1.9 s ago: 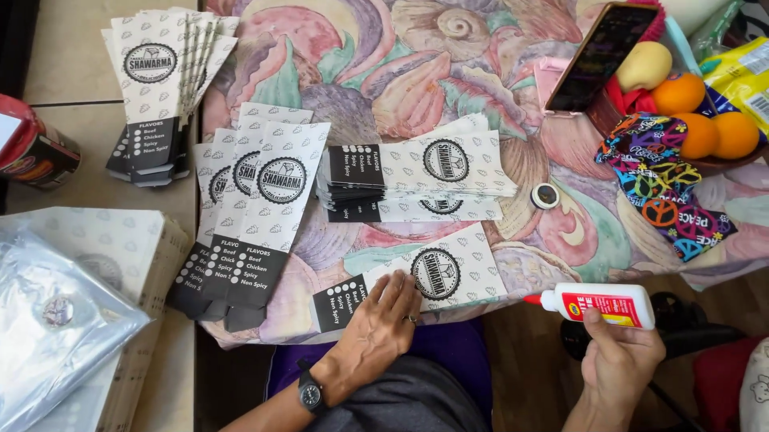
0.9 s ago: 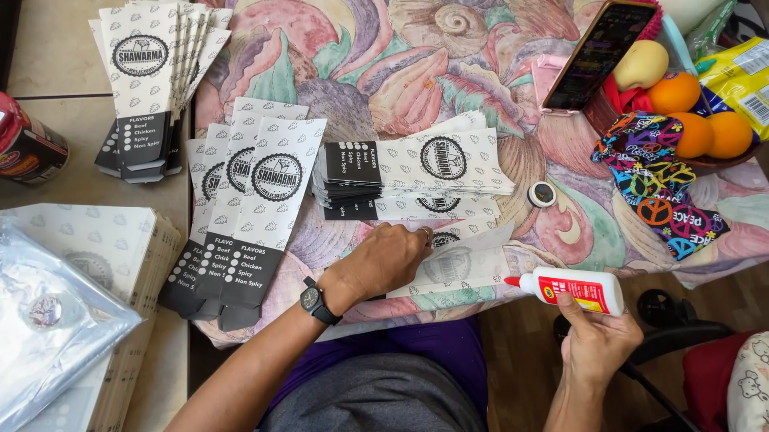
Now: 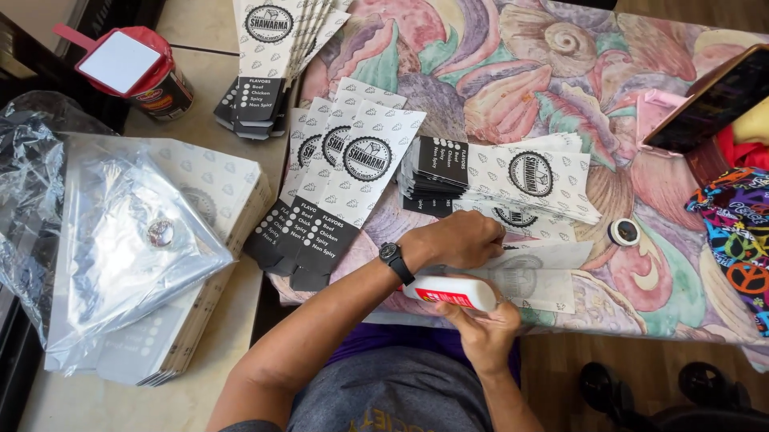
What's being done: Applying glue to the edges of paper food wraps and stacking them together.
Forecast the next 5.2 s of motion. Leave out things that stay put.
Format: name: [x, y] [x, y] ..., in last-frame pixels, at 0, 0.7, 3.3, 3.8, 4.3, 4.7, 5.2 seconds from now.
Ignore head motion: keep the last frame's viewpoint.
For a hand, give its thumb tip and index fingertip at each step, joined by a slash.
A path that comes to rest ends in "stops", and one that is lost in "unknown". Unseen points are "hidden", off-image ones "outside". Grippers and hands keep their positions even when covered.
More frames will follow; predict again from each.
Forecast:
white glue bottle with red tip: [447, 293] [608, 293] hidden hidden [663, 327] [625, 330] [623, 326]
black and white shawarma wrap: [499, 270] [487, 269] hidden hidden [509, 173] stops
black and white shawarma wrap: [351, 188] [351, 188] hidden hidden [494, 258] [491, 268] [491, 266]
left hand: [499, 251]/[487, 252] [471, 294]/[492, 273] unknown
right hand: [443, 302]/[455, 291] [609, 298]/[636, 283] unknown

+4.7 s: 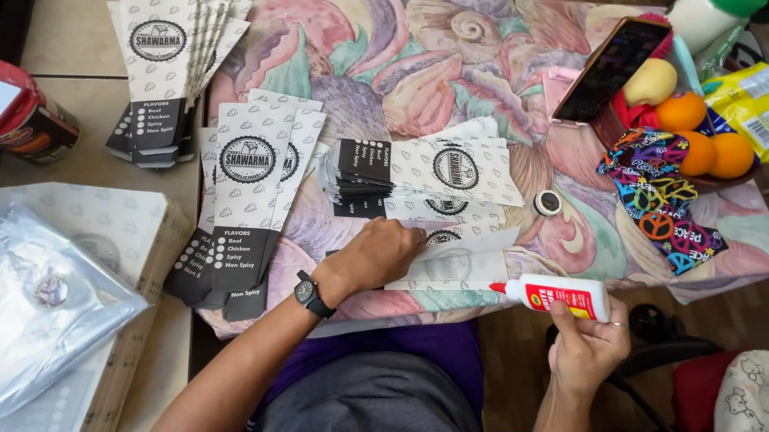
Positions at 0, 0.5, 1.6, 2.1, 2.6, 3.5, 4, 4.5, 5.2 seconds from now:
white glue bottle with red tip: [556, 296] [555, 293] [533, 262] [551, 263] stops
black and white shawarma wrap: [427, 260] [427, 258] [414, 253] [414, 254] [424, 304] [442, 326] [417, 249] [412, 259] [412, 258]
left hand: [410, 240]/[399, 255] [421, 239]/[401, 248] [425, 254]/[402, 254] [418, 292]/[422, 269] [392, 313]/[391, 324] [367, 299]/[353, 324] [357, 270]/[359, 267] [380, 316]/[384, 278] [379, 317]/[385, 278]
right hand: [557, 300]/[590, 297] [555, 295]/[586, 294] [538, 261]/[580, 243] [484, 292]/[484, 276] [484, 305]/[485, 300] [506, 311]/[507, 305] [477, 283]/[472, 281] [405, 340]/[423, 289] [406, 314]/[409, 249]

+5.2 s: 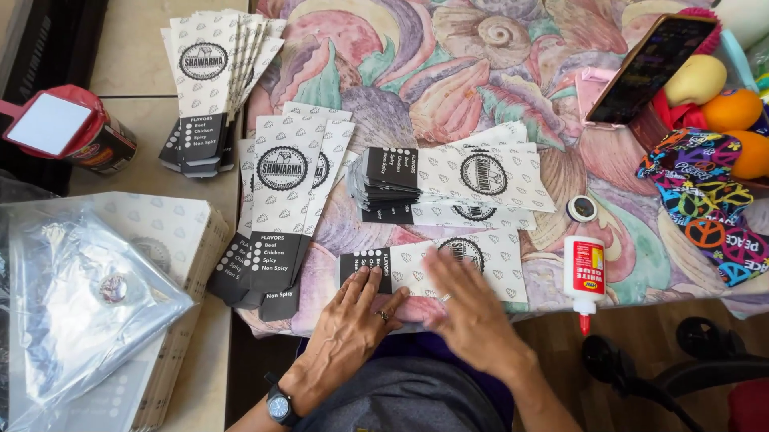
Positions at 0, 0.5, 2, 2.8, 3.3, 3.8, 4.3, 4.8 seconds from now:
white glue bottle with red tip: [585, 275] [585, 275] hidden hidden hidden hidden [627, 298] [598, 306]
black and white shawarma wrap: [433, 265] [433, 265] hidden hidden hidden [462, 166] stops
black and white shawarma wrap: [278, 200] [278, 200] [278, 200] [278, 200] [323, 174] [438, 261] [451, 260] [454, 259]
left hand: [400, 323]/[406, 285] [461, 289]/[471, 254] unknown
right hand: [427, 322]/[431, 257] [478, 280]/[487, 234] unknown

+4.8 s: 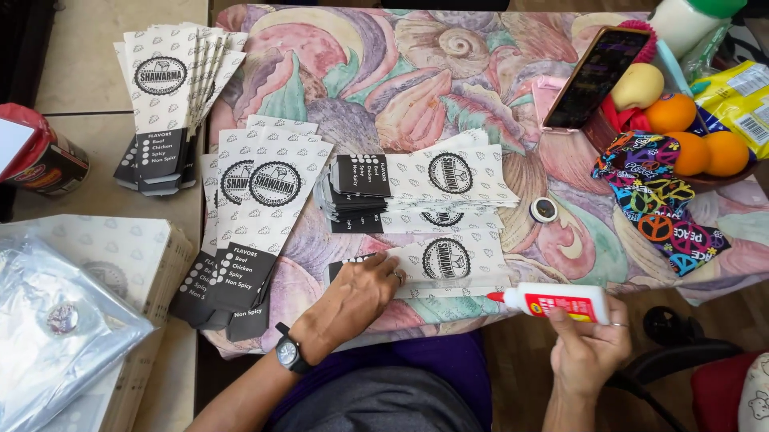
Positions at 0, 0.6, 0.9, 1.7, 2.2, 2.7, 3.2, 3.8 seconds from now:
white glue bottle with red tip: [555, 302] [548, 294] [479, 294] [477, 282] [549, 274] stops
black and white shawarma wrap: [421, 265] [419, 267] [421, 263] [416, 263] [418, 264] [420, 267] [404, 303] [427, 182]
black and white shawarma wrap: [263, 217] [263, 217] [263, 217] [263, 217] [263, 217] [263, 217] [263, 217] [205, 241]
left hand: [357, 275]/[382, 257] [392, 255]/[379, 268] [394, 252]/[377, 261] [397, 275]/[378, 274] [417, 322]/[425, 279] [383, 341]/[339, 298] [375, 322]/[385, 322] [164, 252]/[157, 262]
right hand: [555, 310]/[591, 297] [546, 298]/[579, 291] [479, 299]/[506, 287] [482, 286]/[517, 262] [461, 301]/[470, 265] [459, 323]/[500, 275] [496, 306]/[493, 296] [443, 211]/[432, 198]

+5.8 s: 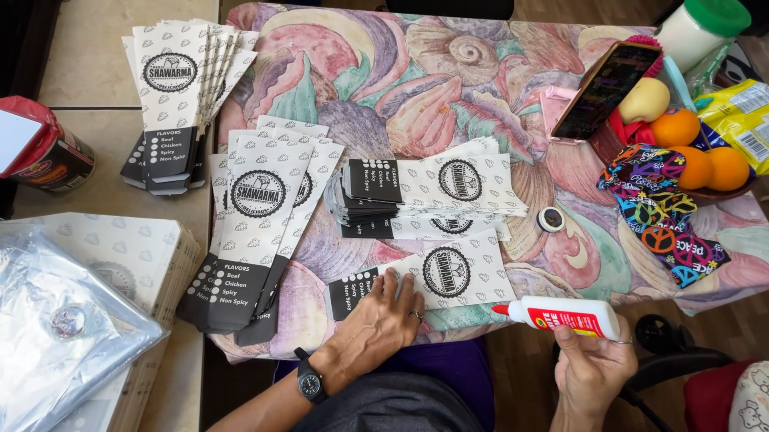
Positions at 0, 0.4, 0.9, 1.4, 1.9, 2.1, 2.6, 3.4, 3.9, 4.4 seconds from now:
white glue bottle with red tip: [562, 316] [523, 307] [543, 301] [415, 308] [542, 280] stops
black and white shawarma wrap: [421, 280] [419, 275] [423, 278] [425, 272] [420, 280] [417, 277] [424, 273] [419, 276] [441, 224] [432, 229]
black and white shawarma wrap: [248, 229] [248, 229] [248, 229] [248, 229] [248, 229] [248, 229] [248, 229] [248, 229] [364, 237] [428, 275]
left hand: [381, 336]/[401, 276] [402, 296]/[405, 301] [383, 277]/[394, 294] [408, 256]/[390, 263] [408, 288]/[404, 289] [398, 309]/[427, 289] [418, 331]/[429, 293] [419, 360]/[413, 284] [329, 260]/[320, 253] [351, 267]/[373, 251]
right hand: [562, 327]/[594, 307] [523, 317]/[553, 297] [541, 310]/[567, 306] [415, 319]/[433, 301] [547, 279]/[574, 271] [551, 282]/[576, 258] [454, 333]/[486, 289] [487, 311]/[504, 277] [494, 222]/[480, 223] [482, 297]/[480, 282]

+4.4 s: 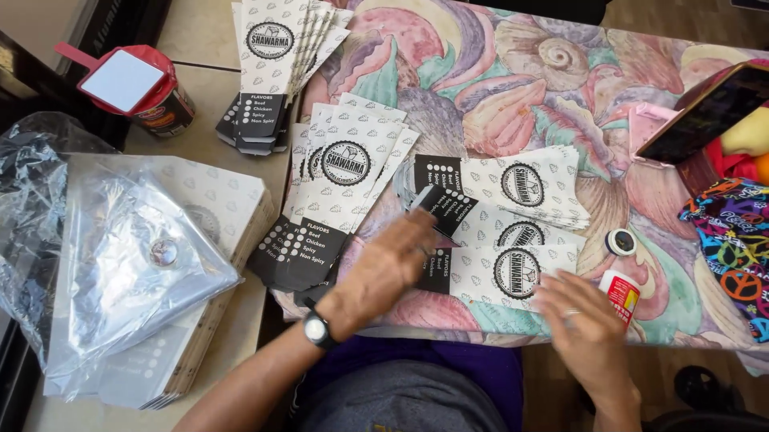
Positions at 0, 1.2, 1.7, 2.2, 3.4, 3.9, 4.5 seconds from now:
white glue bottle with red tip: [618, 296] [595, 315] [637, 318] [514, 307] [639, 315] stops
black and white shawarma wrap: [490, 272] [486, 272] [487, 270] [492, 270] [492, 270] [491, 273] [503, 233]
black and white shawarma wrap: [330, 196] [330, 196] [330, 196] [330, 196] [330, 196] [330, 196] [365, 202]
left hand: [414, 251]/[439, 239] [460, 268]/[449, 274] [462, 266]/[455, 263] [460, 258]/[453, 260] [461, 319]/[483, 288] [453, 336]/[436, 308] [357, 215]/[341, 220]
right hand: [541, 305]/[542, 289] [594, 326]/[622, 309] [636, 323]/[660, 323] [514, 318]/[533, 302] [485, 354]/[510, 298] [541, 325]/[565, 304] [538, 298]/[550, 270]

